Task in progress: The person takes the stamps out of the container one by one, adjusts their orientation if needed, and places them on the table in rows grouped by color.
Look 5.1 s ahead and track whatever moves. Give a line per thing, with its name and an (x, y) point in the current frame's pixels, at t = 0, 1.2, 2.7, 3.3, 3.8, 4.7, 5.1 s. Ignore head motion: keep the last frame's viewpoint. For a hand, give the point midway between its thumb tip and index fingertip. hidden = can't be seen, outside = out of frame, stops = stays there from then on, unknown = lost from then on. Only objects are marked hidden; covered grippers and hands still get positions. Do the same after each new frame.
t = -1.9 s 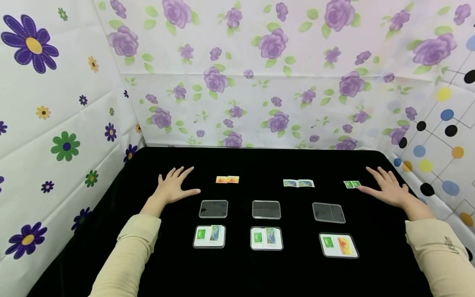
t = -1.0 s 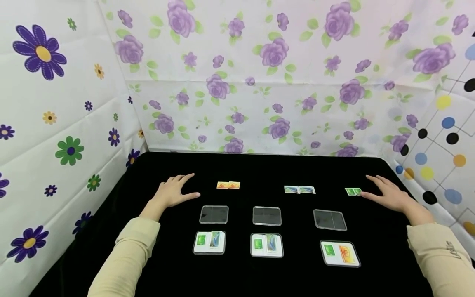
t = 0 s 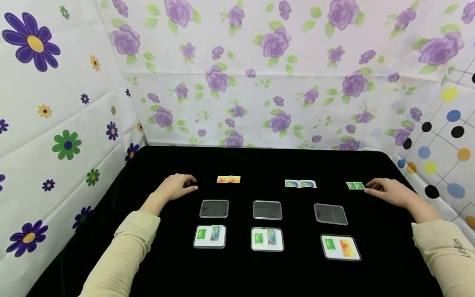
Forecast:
left hand: (195, 183) (194, 194) (191, 215) (194, 222) (196, 225) (197, 232) (198, 232)
right hand: (359, 187) (360, 196) (349, 204) (336, 205) (326, 205) (297, 219) (283, 221)

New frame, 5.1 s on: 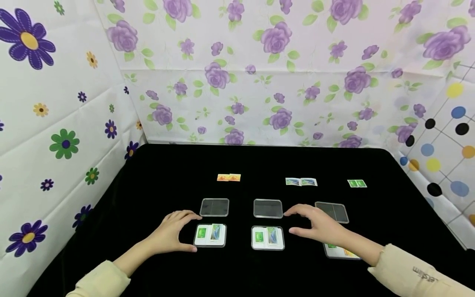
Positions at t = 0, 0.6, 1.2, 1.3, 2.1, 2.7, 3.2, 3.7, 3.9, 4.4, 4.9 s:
right hand: (283, 220) (269, 219) (256, 219) (253, 219) (229, 221) (217, 223) (207, 224) (202, 223) (201, 226) stops

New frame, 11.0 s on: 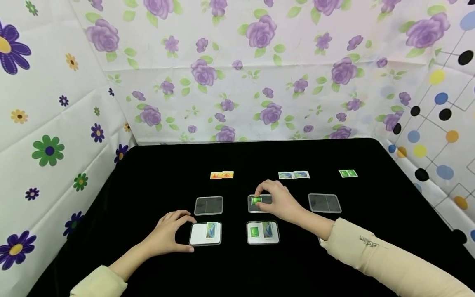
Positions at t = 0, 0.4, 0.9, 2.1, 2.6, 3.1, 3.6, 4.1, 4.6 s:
small green stamp: (256, 200) (271, 193) (291, 183) (325, 173) (333, 172) (336, 179) (336, 176) stops
right hand: (253, 201) (266, 193) (287, 184) (320, 173) (328, 172) (330, 179) (331, 177) stops

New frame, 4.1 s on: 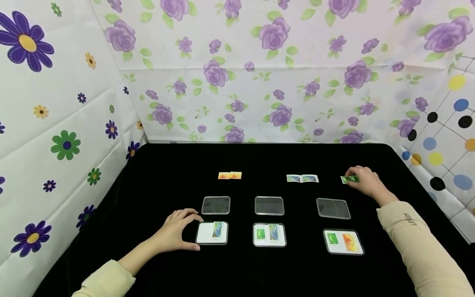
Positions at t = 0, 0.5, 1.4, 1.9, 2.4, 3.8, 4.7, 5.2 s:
right hand: (340, 180) (340, 178) (341, 179) (342, 179) (343, 180) (340, 184) (333, 184) (327, 184)

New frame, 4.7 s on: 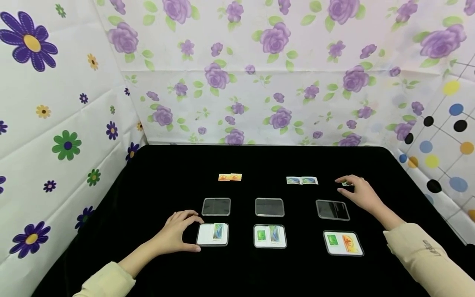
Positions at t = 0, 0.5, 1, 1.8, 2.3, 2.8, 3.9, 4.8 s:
right hand: (332, 185) (327, 186) (316, 191) (296, 197) (286, 200) (278, 202) (256, 210) (236, 220)

